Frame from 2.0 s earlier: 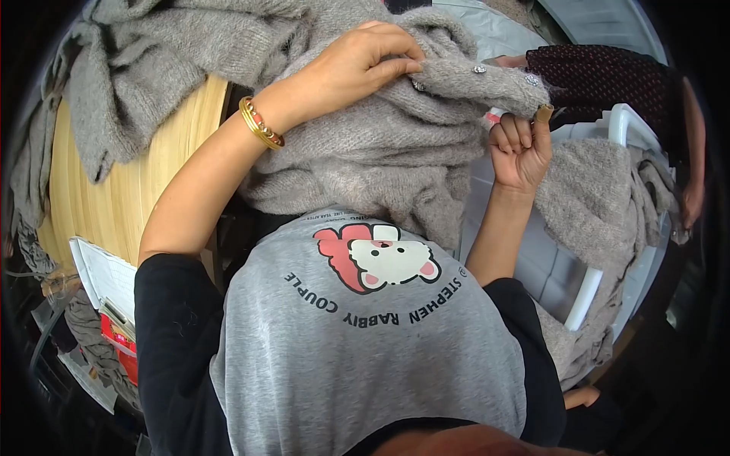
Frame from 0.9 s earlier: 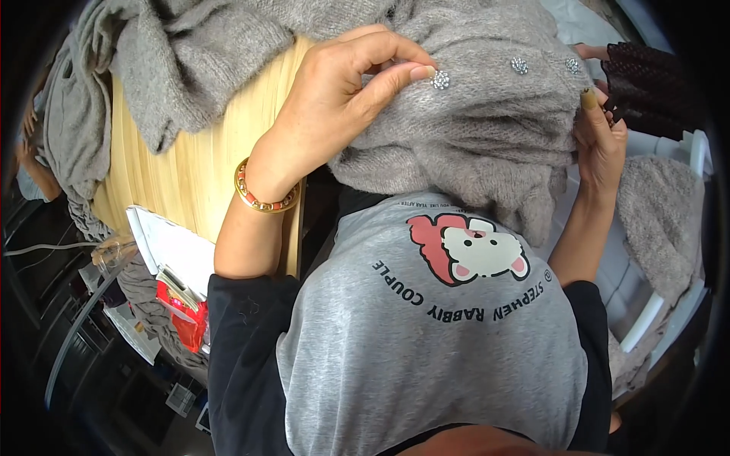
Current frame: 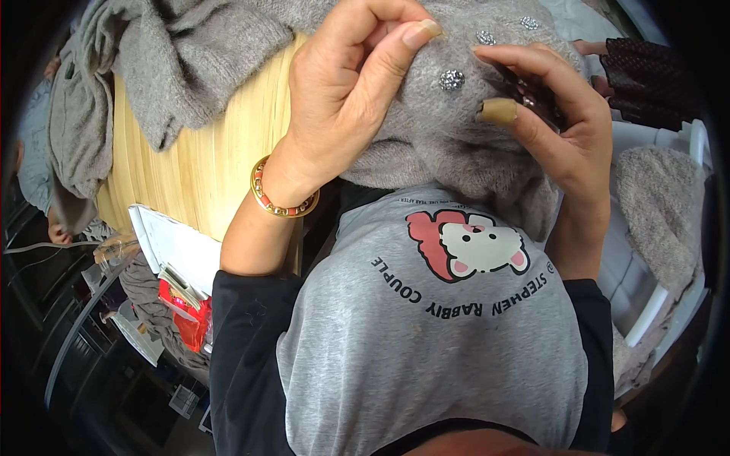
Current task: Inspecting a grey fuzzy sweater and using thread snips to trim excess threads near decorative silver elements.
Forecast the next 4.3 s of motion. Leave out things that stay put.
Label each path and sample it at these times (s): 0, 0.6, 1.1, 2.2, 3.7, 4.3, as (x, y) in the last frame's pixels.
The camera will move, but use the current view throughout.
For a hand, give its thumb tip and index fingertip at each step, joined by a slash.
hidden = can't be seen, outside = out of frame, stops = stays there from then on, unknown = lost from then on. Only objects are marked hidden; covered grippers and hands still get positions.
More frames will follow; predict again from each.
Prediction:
grey fuzzy sweater with silver buttons: (451, 120) (455, 120) (449, 128) (454, 145) (503, 129) (488, 129)
black thread snips: (527, 91) (512, 87) (513, 55) (484, 87) (583, 100) (592, 85)
left hand: (425, 56)/(435, 53) (410, 32)/(415, 22) outside (479, 22)/(487, 15) (516, 83)/(512, 57) (494, 88)/(496, 58)
right hand: (491, 112)/(481, 57) (487, 96)/(483, 73) (507, 83)/(480, 37) (501, 102)/(471, 66) (549, 99)/(544, 75) (559, 84)/(547, 69)

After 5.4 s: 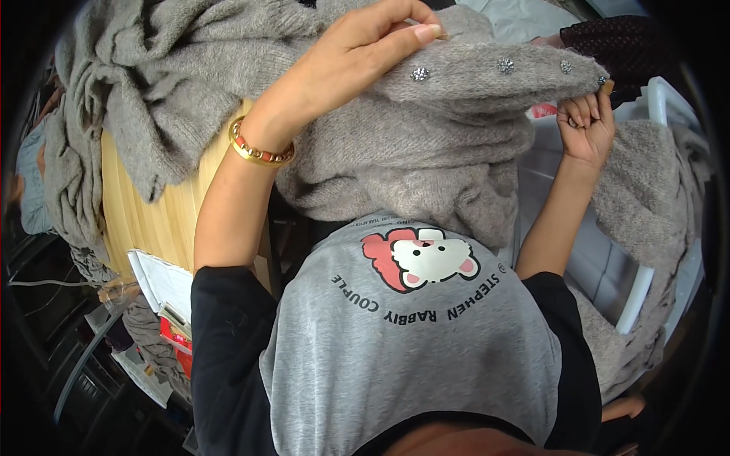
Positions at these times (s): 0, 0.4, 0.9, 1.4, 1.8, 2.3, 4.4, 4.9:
grey fuzzy sweater with silver buttons: (416, 131) (408, 138) (402, 130) (409, 136) (401, 146) (404, 153) (212, 104) (172, 161)
grey fuzzy sweater with silver buttons: hidden hidden hidden hidden hidden hidden (430, 55) (441, 68)
black thread snips: (587, 114) (581, 105) (584, 106) (558, 80) (475, 75) (482, 97) (610, 90) (421, 84)
left hand: (443, 32)/(440, 41) (424, 62)/(434, 53) (377, 63)/(386, 52) (422, 59)/(418, 58) (433, 75)/(434, 64) (424, 76)/(422, 68) (24, 206)/(25, 195) (362, 79)/(381, 42)
right hand: (603, 89)/(602, 103) (593, 83)/(592, 101) (595, 86)/(593, 82) (535, 67)/(540, 45) (462, 98)/(443, 59) (471, 118)/(450, 80) (583, 79)/(568, 43) (409, 87)/(410, 50)

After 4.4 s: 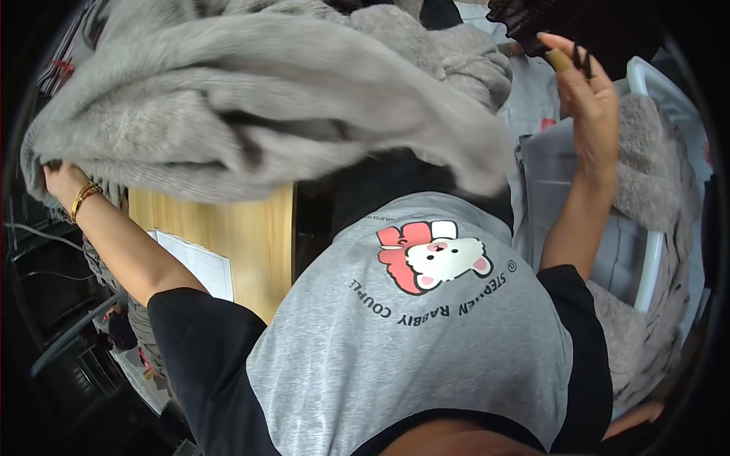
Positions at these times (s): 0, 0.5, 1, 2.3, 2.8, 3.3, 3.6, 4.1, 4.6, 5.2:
grey fuzzy sweater with silver buttons: (251, 103) (209, 104) stops
grey fuzzy sweater with silver buttons: (445, 51) (456, 76) (489, 53) (606, 43) (574, 36) (393, 98) (411, 120) (400, 129) (411, 148) (423, 117)
black thread snips: (581, 63) (439, 89) hidden hidden hidden (595, 38) (633, 100) (533, 113) (485, 74) (508, 85)
left hand: (56, 152)/(59, 145) (395, 65)/(409, 39) (369, 73)/(348, 31) (508, 104)/(498, 92) outside outside (292, 68)/(291, 75) (322, 58)/(336, 42) (403, 50)/(432, 30) (378, 22)/(371, 15)
right hand: (558, 56)/(545, 34) (429, 92)/(430, 61) outside unknown

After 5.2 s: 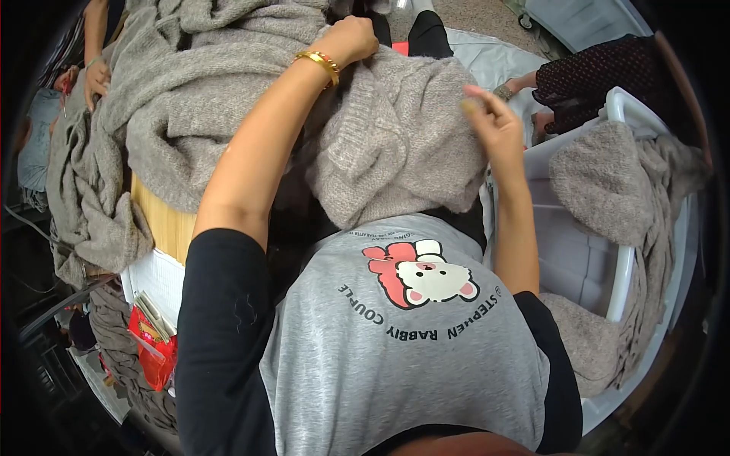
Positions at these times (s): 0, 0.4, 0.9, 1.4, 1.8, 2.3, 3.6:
grey fuzzy sweater with silver buttons: (399, 137) (403, 133) (400, 137) (401, 147) (404, 128) (390, 122) (371, 122)
black thread snips: (488, 109) (516, 110) (490, 217) (490, 152) (527, 102) (458, 69) (428, 73)
left hand: (370, 40)/(363, 32) (376, 33)/(384, 26) (305, 39)/(323, 34) (395, 49)/(387, 33) (423, 47)/(428, 37) (404, 60)/(410, 36) (394, 45)/(404, 46)
right hand: (462, 107)/(461, 89) (499, 109)/(500, 106) (479, 248)/(458, 223) (467, 169)/(458, 154) (496, 102)/(491, 72) (426, 77)/(424, 60) (423, 84)/(410, 60)

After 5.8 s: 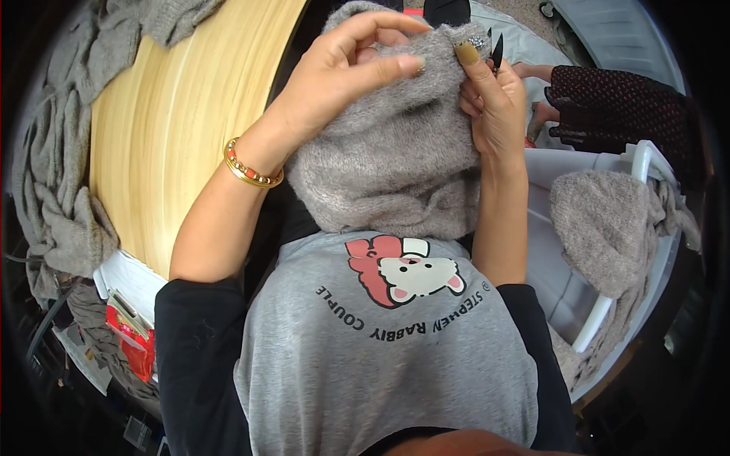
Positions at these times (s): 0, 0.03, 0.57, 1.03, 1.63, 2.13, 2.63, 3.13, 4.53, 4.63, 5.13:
grey fuzzy sweater with silver buttons: (388, 142) (388, 141) (391, 136) (394, 139) (401, 152) (406, 153) (413, 158) (408, 160) (397, 161) (404, 160) (404, 164)
black thread snips: (496, 55) (497, 54) (505, 60) (529, 69) (546, 113) (550, 123) (550, 101) (487, 121) (497, 109) (513, 114) (532, 122)
left hand: (418, 56)/(426, 33) (417, 80)/(425, 36) (418, 61)/(421, 56) (392, 39)/(411, 41) (426, 70)/(436, 72) (439, 112)/(458, 80) (450, 104)/(457, 75) (442, 108)/(446, 65) (438, 91)/(480, 80) (437, 49)/(466, 66) (433, 109)/(442, 100)
right hand: (468, 53)/(470, 61) (468, 53)/(470, 59) (480, 55)/(481, 67) (506, 65)/(508, 80) (556, 79)/(554, 100) (564, 98)/(559, 118) (541, 104)/(548, 83) (470, 132)/(473, 95) (463, 124)/(459, 97) (479, 124)/(476, 101) (499, 128)/(499, 105)

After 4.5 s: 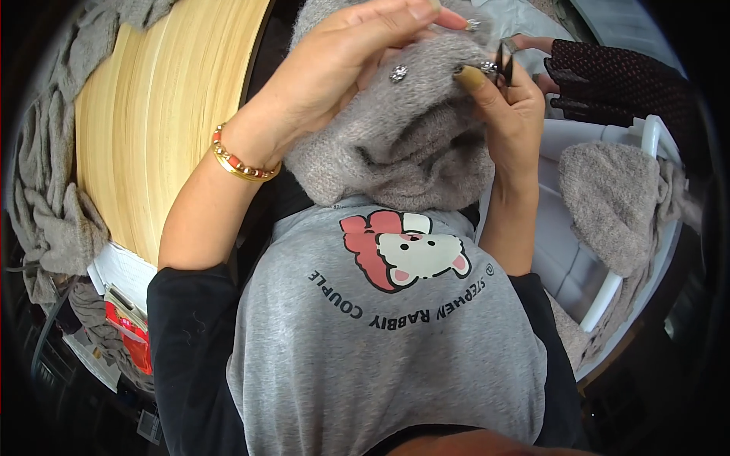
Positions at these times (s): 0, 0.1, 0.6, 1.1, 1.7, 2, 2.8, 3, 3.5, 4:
grey fuzzy sweater with silver buttons: (394, 120) (402, 120) (402, 124) (397, 115) (389, 122) (378, 127) (380, 133) (376, 130) (396, 128) (403, 114)
black thread snips: (504, 66) (522, 72) (543, 81) (480, 58) (465, 65) (462, 67) (468, 72) (473, 60) (561, 57) (504, 25)
left hand: (438, 32)/(486, 26) outside/(467, 19) (433, 63)/(442, 55) (449, 34)/(465, 33) outside/(467, 6) (472, 36)/(492, 33) (460, 9)/(484, 19) outside/(472, 8) outside (384, 143)/(387, 77)
right hand: (467, 81)/(461, 53) (485, 80)/(480, 57) (508, 86)/(505, 62) (477, 74)/(470, 30) (450, 81)/(439, 41) (454, 90)/(440, 47) (453, 91)/(440, 52) (472, 84)/(452, 38) (537, 56)/(519, 47) (488, 26)/(482, 31)

